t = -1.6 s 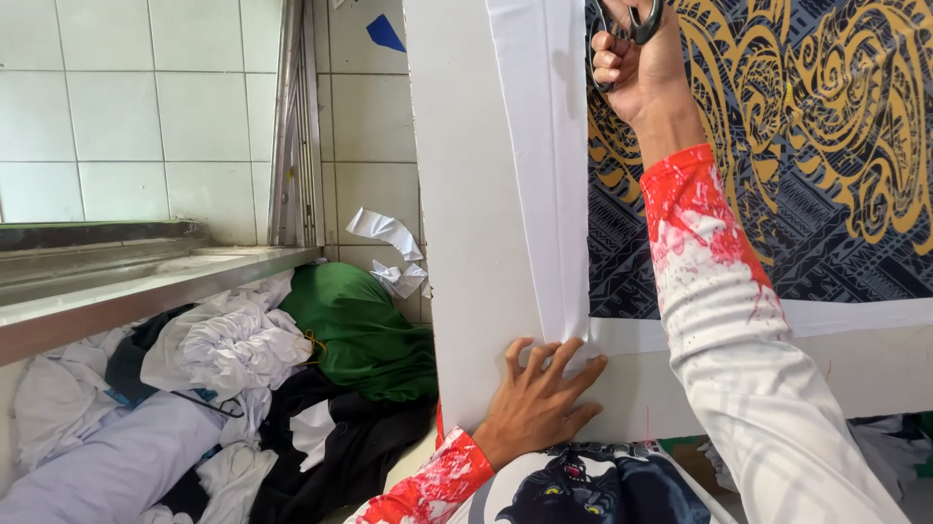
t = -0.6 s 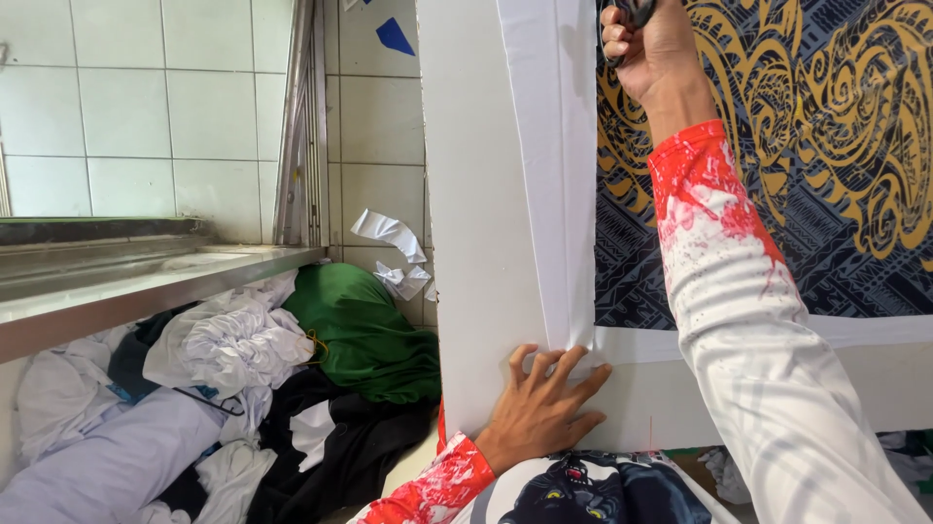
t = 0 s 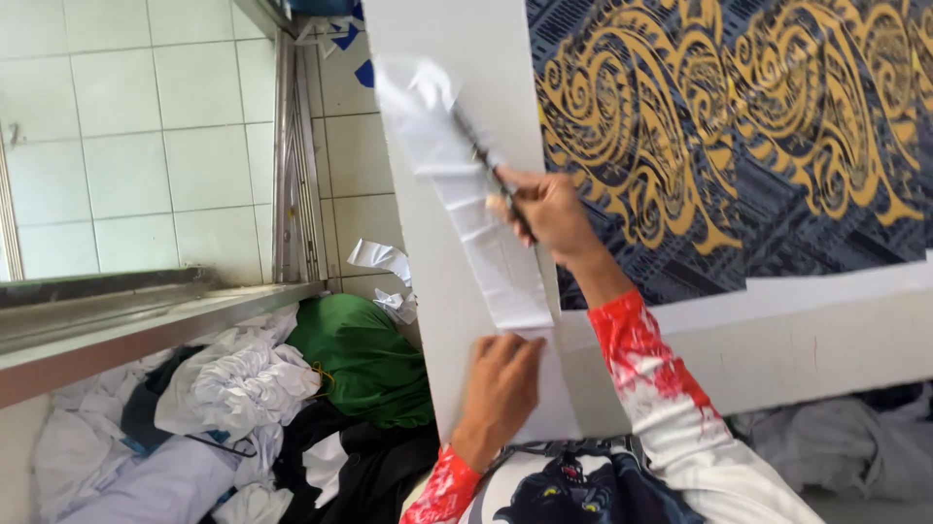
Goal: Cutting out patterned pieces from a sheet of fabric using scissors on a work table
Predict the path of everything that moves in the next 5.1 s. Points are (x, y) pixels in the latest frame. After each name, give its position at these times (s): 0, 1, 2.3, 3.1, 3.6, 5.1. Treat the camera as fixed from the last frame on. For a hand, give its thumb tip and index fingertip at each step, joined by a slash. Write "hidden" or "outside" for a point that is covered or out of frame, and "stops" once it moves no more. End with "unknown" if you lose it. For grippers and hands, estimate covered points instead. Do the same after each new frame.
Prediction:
black-handled scissors: (490, 172) (853, 416) (763, 379) (760, 373) (765, 360) (762, 311)
left hand: (528, 358)/(544, 341) (773, 393)/(782, 337) (743, 345)/(754, 330) stops
right hand: (495, 202)/(492, 168) (839, 446)/(850, 424) (776, 438)/(773, 400) (772, 430)/(770, 394) (780, 414)/(775, 379) (773, 360)/(769, 327)

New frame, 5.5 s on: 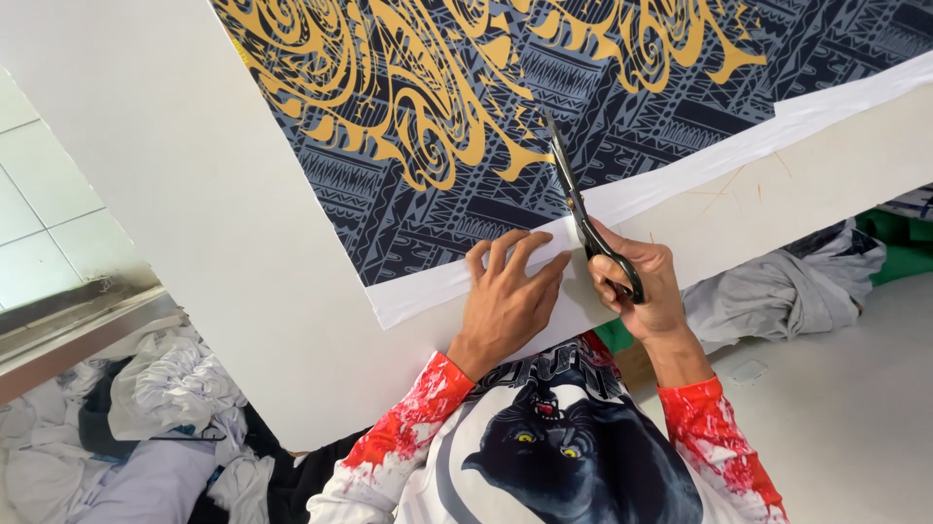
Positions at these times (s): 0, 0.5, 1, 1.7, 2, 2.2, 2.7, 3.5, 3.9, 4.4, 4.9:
black-handled scissors: (579, 211) (570, 188) (568, 170) (550, 132) (547, 125) (545, 110) (536, 87) (525, 34) (520, 27) (511, 8) outside
right hand: (595, 261)/(590, 228) (586, 235)/(579, 201) (581, 214)/(576, 180) (569, 174)/(561, 147) (560, 178)/(559, 144) (565, 150)/(554, 132) (559, 131)/(547, 116) (545, 74)/(537, 61) (543, 70)/(535, 69) (519, 51)/(516, 14) outside/(531, 18)

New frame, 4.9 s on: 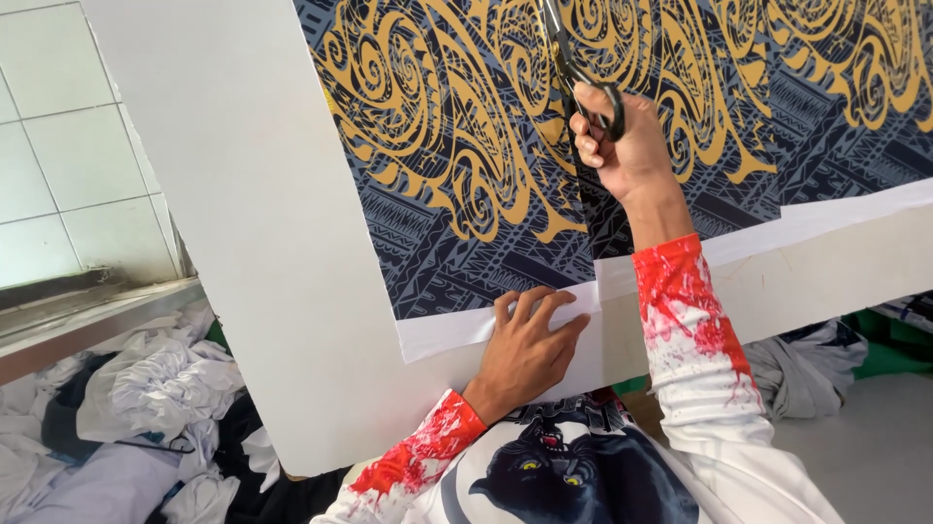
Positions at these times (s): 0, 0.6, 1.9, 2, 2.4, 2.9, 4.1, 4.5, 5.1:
black-handled scissors: (566, 61) (561, 35) outside outside outside outside outside outside outside
right hand: (577, 93)/(589, 109) (574, 62)/(572, 77) (563, 15)/(551, 22) outside/(551, 2) outside/(550, 5) outside outside outside outside

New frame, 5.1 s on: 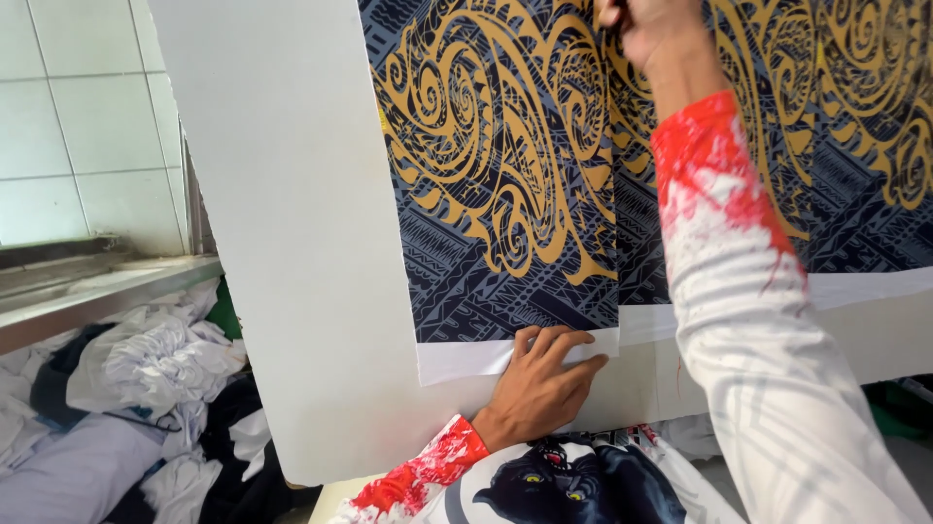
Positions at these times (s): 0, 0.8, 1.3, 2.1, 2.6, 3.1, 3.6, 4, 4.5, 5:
black-handled scissors: (618, 12) (745, 403) (811, 430) (888, 405) (848, 436) (822, 403) (822, 400) (814, 391) (808, 379) (828, 408)
navy and gold patterned fabric piece: (493, 146) (403, 188) (457, 176) stops
left hand: (585, 371)/(603, 361) (242, 388)/(224, 370) (708, 323)/(717, 313) (849, 318)/(872, 309) (807, 330)/(817, 329) (824, 338)/(828, 339) (819, 337)/(821, 338) (824, 340)/(827, 340) (819, 340)/(829, 338) (814, 351)/(823, 351)
right hand: outside (727, 432)/(743, 404) (795, 455)/(811, 433) (880, 443)/(881, 402) (850, 485)/(854, 440) (830, 461)/(818, 412) (821, 454)/(825, 407) (815, 444)/(813, 399) (812, 434)/(813, 391) (850, 469)/(836, 423)

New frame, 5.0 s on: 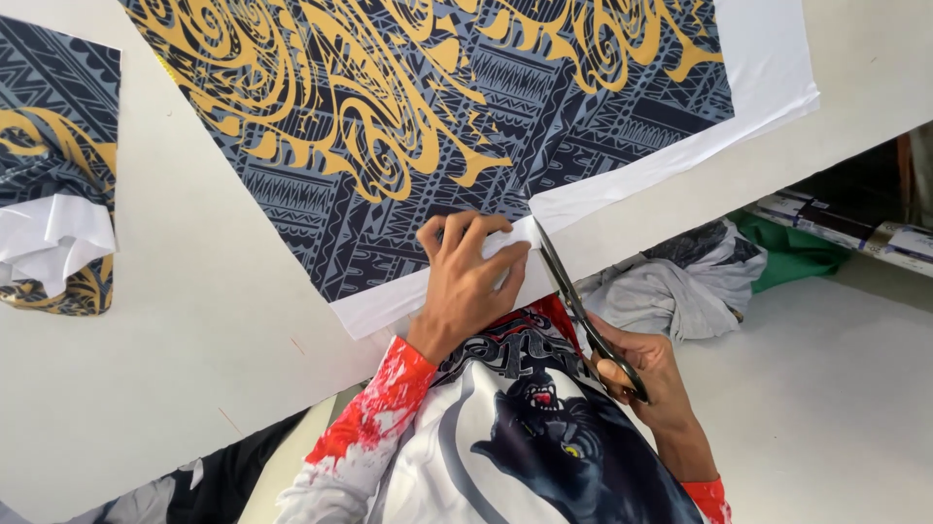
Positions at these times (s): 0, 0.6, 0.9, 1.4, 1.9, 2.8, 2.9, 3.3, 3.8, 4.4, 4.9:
black-handled scissors: (574, 304) (576, 298) (567, 281) (560, 271) (552, 248) (537, 205) (532, 202) (530, 180) (516, 152) (504, 126) (514, 146)
left hand: (522, 253)/(526, 251) (543, 287)/(540, 251) (540, 286)/(543, 252) (538, 284)/(543, 251) stops
right hand: (593, 365)/(587, 318) (602, 362)/(594, 316) (580, 342)/(578, 293) (568, 330)/(569, 284) (560, 310)/(562, 263) (553, 264)/(550, 224) (544, 264)/(545, 221) (546, 239)/(543, 200) (533, 209)/(526, 173) (526, 180)/(517, 147) (539, 200)/(528, 164)

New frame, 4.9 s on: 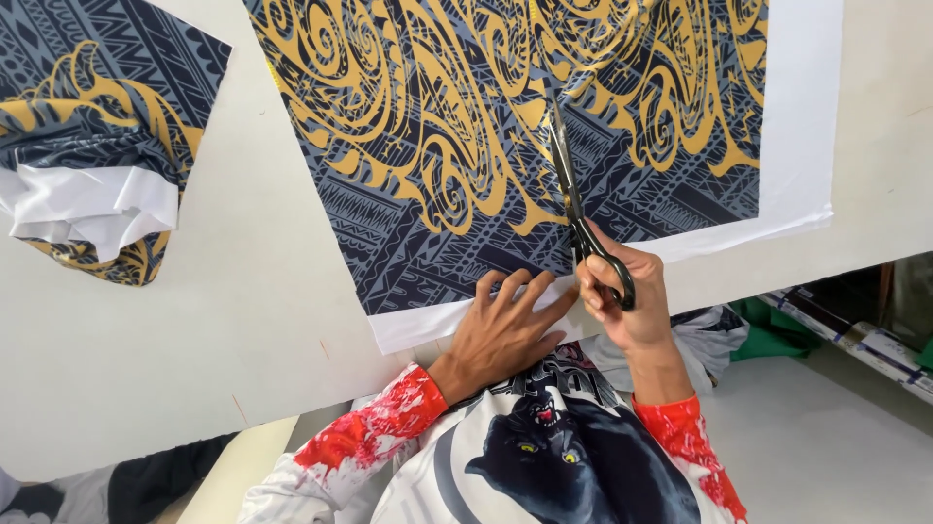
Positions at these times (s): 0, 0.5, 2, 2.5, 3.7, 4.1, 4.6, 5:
black-handled scissors: (574, 205) (567, 177) (554, 126) (549, 99) (543, 73) (548, 43) (546, 23) (538, 13)
left hand: (562, 330)/(574, 295) (563, 328)/(575, 300) (563, 329)/(575, 305) (564, 330)/(577, 306) (567, 263)/(573, 231) stops
right hand: (589, 260)/(582, 223) (576, 228)/(573, 195) (558, 176)/(560, 144) (554, 144)/(553, 115) (550, 118)/(552, 86) (561, 88)/(549, 91) (555, 62)/(544, 63) (541, 63)/(540, 24)

